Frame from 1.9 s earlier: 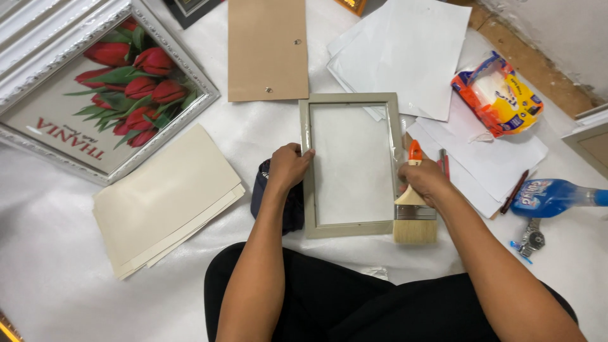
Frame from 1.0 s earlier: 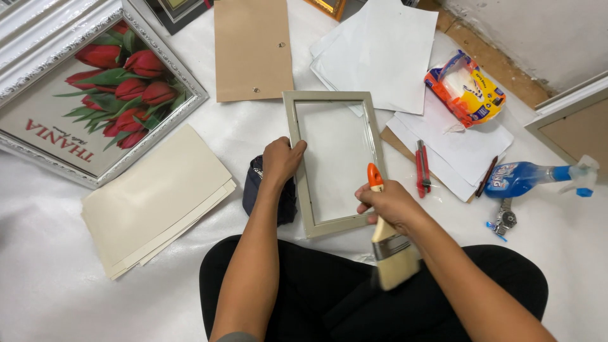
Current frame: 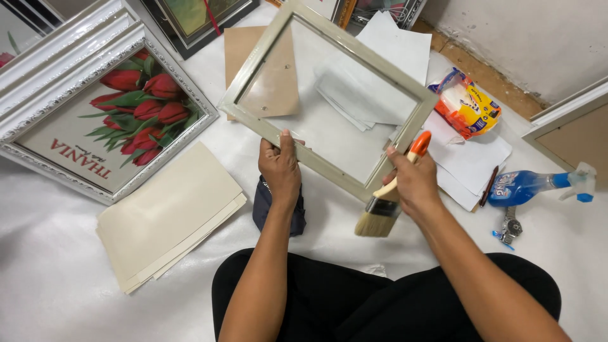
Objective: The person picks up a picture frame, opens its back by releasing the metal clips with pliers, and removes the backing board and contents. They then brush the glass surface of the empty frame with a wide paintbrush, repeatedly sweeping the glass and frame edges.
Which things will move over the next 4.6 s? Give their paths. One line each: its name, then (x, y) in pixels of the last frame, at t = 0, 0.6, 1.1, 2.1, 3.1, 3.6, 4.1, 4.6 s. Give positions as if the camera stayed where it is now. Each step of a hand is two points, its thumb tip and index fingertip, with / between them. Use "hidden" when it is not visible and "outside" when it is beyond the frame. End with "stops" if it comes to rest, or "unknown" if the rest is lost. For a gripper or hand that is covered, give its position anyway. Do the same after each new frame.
grey-beige picture frame with glass: (329, 101) (342, 140) (345, 163) (344, 164) (343, 170) (340, 166) stops
wide paintbrush with orange-tipped handle: (391, 190) (416, 183) (416, 189) (402, 161) (370, 99) (334, 189) (383, 158) (358, 175)
dark navy cloth: (277, 207) (277, 207) (277, 207) (277, 207) (277, 207) (278, 212) (275, 215) (263, 222)
left hand: (283, 130)/(286, 138) (322, 173)/(314, 179) (335, 196)/(338, 203) (288, 156)/(269, 157) (290, 169)/(280, 176) (284, 189)/(273, 192) (272, 196)/(267, 182) (241, 204)/(246, 204)
right hand: (390, 147)/(402, 151) (401, 153)/(409, 154) (399, 165)/(405, 168) (386, 134)/(387, 121) (362, 82)/(357, 58) (333, 190)/(329, 177) (384, 154)/(381, 147) (356, 176)/(353, 170)

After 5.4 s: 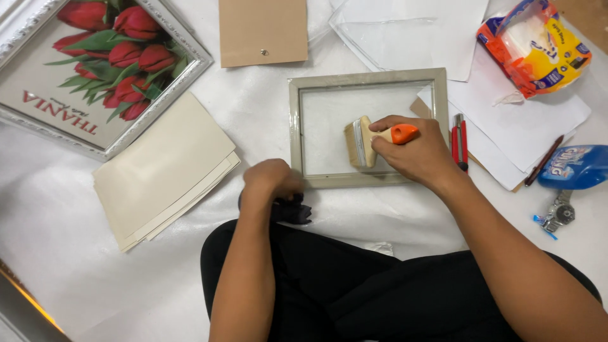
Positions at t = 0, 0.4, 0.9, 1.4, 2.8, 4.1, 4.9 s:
wide paintbrush with orange-tipped handle: (374, 139) (349, 150) (388, 130) (407, 125) (424, 120) (410, 110) (437, 141)
dark navy cloth: (282, 204) (278, 187) stops
left hand: (298, 193)/(289, 190) (312, 159)/(283, 148) (297, 143)/(279, 160) (308, 146)/(286, 131) (304, 151)/(288, 130) (298, 148)/(290, 129) (307, 145)/(293, 128)
right hand: (380, 144)/(374, 130) (355, 156)/(349, 141) (393, 139)/(389, 121) (410, 133)/(406, 116) (432, 120)/(426, 113) (413, 111)/(412, 96) (442, 140)/(443, 129)

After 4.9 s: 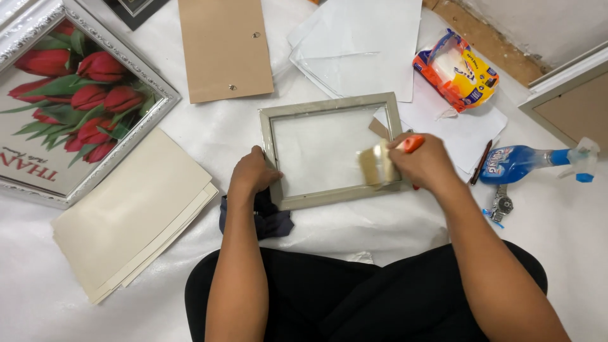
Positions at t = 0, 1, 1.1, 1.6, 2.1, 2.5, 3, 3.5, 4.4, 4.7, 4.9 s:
wide paintbrush with orange-tipped handle: (389, 158) (312, 179) (312, 176) (345, 161) (339, 166) (276, 152) (366, 119) (338, 115) (323, 158) (305, 162) (365, 163)
left hand: (277, 176)/(262, 162) (275, 179)/(254, 169) (277, 178)/(254, 168) (273, 176)/(246, 164) (341, 186)/(334, 142) (282, 155)/(273, 132) (377, 124)/(368, 106) (352, 108)/(335, 94) (329, 159)/(320, 139) (314, 160)/(298, 138) (365, 172)/(368, 140)
right hand: (392, 157)/(391, 147) (316, 188)/(309, 182) (322, 182)/(313, 175) (349, 165)/(338, 153) (334, 171)/(333, 160) (388, 119)/(391, 105) (484, 78)/(472, 77) (480, 71)/(466, 71) (478, 81)/(460, 76) (469, 83)/(452, 79) (470, 86)/(456, 82)

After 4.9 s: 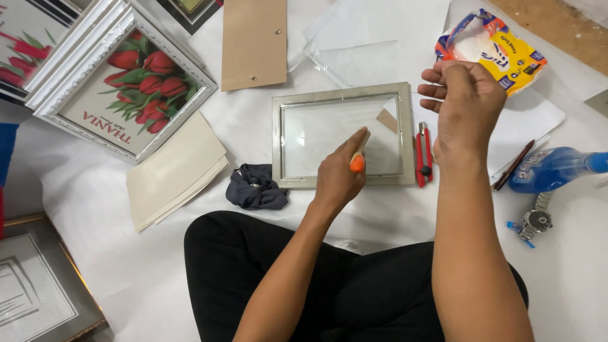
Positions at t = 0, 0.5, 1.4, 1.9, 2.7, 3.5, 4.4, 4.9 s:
wide paintbrush with orange-tipped handle: (359, 152) (280, 125) (343, 118) (358, 112) (333, 148) (297, 149) (259, 134) (243, 130)
left hand: (359, 161)/(364, 129) (280, 128)/(274, 109) (349, 126)/(344, 100) (368, 112)/(363, 93) (339, 148)/(336, 128) (305, 151)/(303, 135) (268, 134)/(261, 131) (238, 116)/(240, 124)
right hand: (450, 70)/(438, 66) (433, 72)/(418, 68) (441, 65)/(429, 63) (451, 62)/(441, 60) (437, 74)/(425, 72) (424, 80)/(415, 81) (427, 75)/(416, 75) (392, 101)/(388, 101)

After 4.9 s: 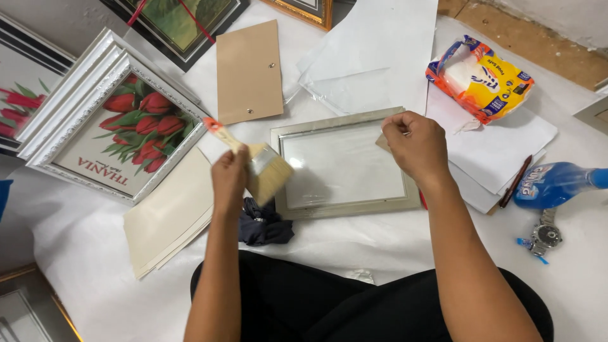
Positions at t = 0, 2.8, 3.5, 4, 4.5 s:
wide paintbrush with orange-tipped handle: (249, 160) (376, 237) stops
left hand: (244, 147)/(245, 155) (364, 284)/(368, 272) (390, 173)/(379, 137) (393, 166)/(376, 137) (389, 155)/(386, 130)
right hand: (390, 128)/(387, 128) (331, 230)/(332, 218) (331, 164)/(326, 167) (341, 149)/(337, 152) (352, 143)/(347, 150)

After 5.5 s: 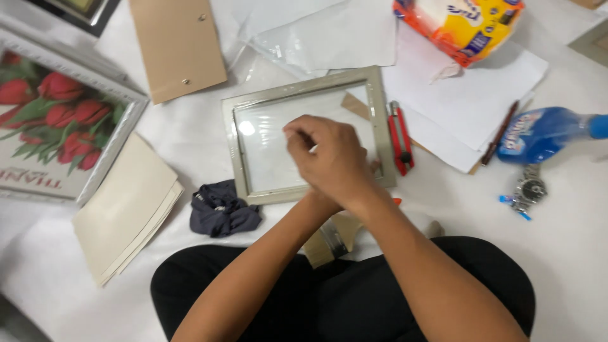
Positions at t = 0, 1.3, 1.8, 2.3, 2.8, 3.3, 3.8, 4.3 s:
wide paintbrush with orange-tipped handle: (350, 228) (349, 252) (264, 169) (252, 191) (324, 158) (280, 161) (239, 120) (257, 153)
left hand: (352, 157)/(353, 145) (346, 254)/(336, 240) (254, 182)/(255, 171) (170, 155)/(174, 151) (182, 152)/(186, 149) (185, 146)/(194, 143) (182, 143)/(195, 139) (194, 142)/(201, 139)
right hand: (292, 135)/(287, 138) (328, 136)/(328, 131) (266, 184)/(272, 177) (261, 200)/(256, 181) (332, 170)/(356, 166) (277, 176)/(282, 149) (228, 134)/(239, 122) (255, 175)/(262, 142)

